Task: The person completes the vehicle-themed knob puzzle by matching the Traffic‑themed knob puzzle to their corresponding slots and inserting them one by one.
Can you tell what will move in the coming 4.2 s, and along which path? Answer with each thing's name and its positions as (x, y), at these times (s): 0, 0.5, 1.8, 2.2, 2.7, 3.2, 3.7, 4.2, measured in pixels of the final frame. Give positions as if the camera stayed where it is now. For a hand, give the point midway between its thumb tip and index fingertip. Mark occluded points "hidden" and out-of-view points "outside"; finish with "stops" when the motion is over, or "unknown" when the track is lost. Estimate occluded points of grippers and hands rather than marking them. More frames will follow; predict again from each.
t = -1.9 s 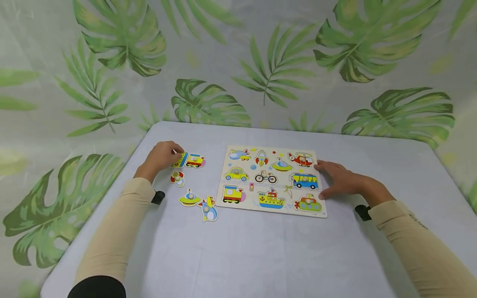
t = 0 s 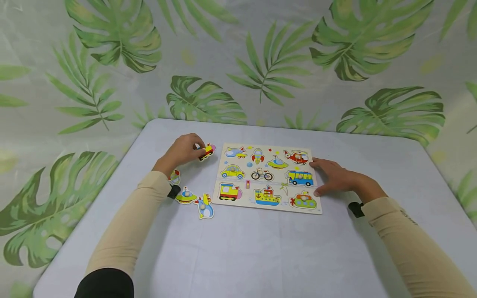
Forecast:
train puzzle piece: (206, 152) (222, 171) (230, 195) stops
left hand: (209, 151) (226, 169) (234, 190) (197, 176) (177, 176) (180, 178) (179, 180) (185, 172)

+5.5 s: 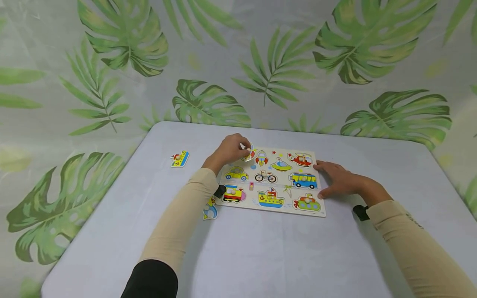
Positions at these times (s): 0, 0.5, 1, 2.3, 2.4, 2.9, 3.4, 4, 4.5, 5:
rocket puzzle piece: (249, 155) (261, 160) (262, 161) (262, 159) stops
ship puzzle piece: (180, 159) (180, 159) (180, 159) (180, 159) (180, 159) (181, 159) (181, 159) (182, 159) (187, 151) (223, 143)
left hand: (253, 151) (264, 154) (266, 157) (262, 153) (255, 149) (187, 151) (184, 158) (183, 158) (188, 149) (226, 140)

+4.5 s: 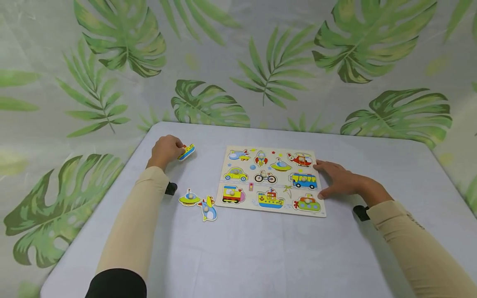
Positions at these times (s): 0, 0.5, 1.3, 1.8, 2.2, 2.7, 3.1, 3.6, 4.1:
ship puzzle piece: (186, 151) (222, 144) (269, 187) (272, 198) stops
left hand: (187, 150) (225, 141) (272, 184) (275, 193) (274, 196) (275, 197) (274, 198) (256, 188) (203, 189)

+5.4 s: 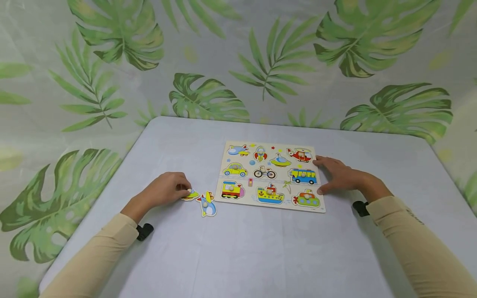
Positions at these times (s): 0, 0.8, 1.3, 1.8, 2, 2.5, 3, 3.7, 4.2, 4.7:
flying saucer puzzle piece: (190, 195) (214, 158) (247, 141) (272, 150) (281, 156) (284, 163) (284, 163) (285, 162) (280, 161) (280, 161)
left hand: (194, 192) (219, 156) (252, 140) (275, 148) (283, 154) (287, 160) (286, 160) (286, 161) (278, 152) (236, 173)

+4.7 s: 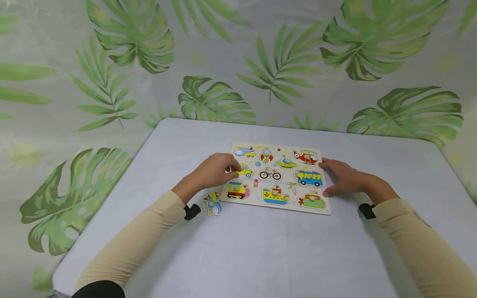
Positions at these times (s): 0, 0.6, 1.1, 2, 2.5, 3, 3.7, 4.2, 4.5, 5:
blue airplane puzzle piece: (213, 204) (214, 203) (214, 203) (204, 205) (202, 185) (229, 145) (246, 150) stops
left hand: (242, 173) (212, 206) (213, 208) (204, 203) (203, 183) (230, 143) (249, 145) (248, 151) stops

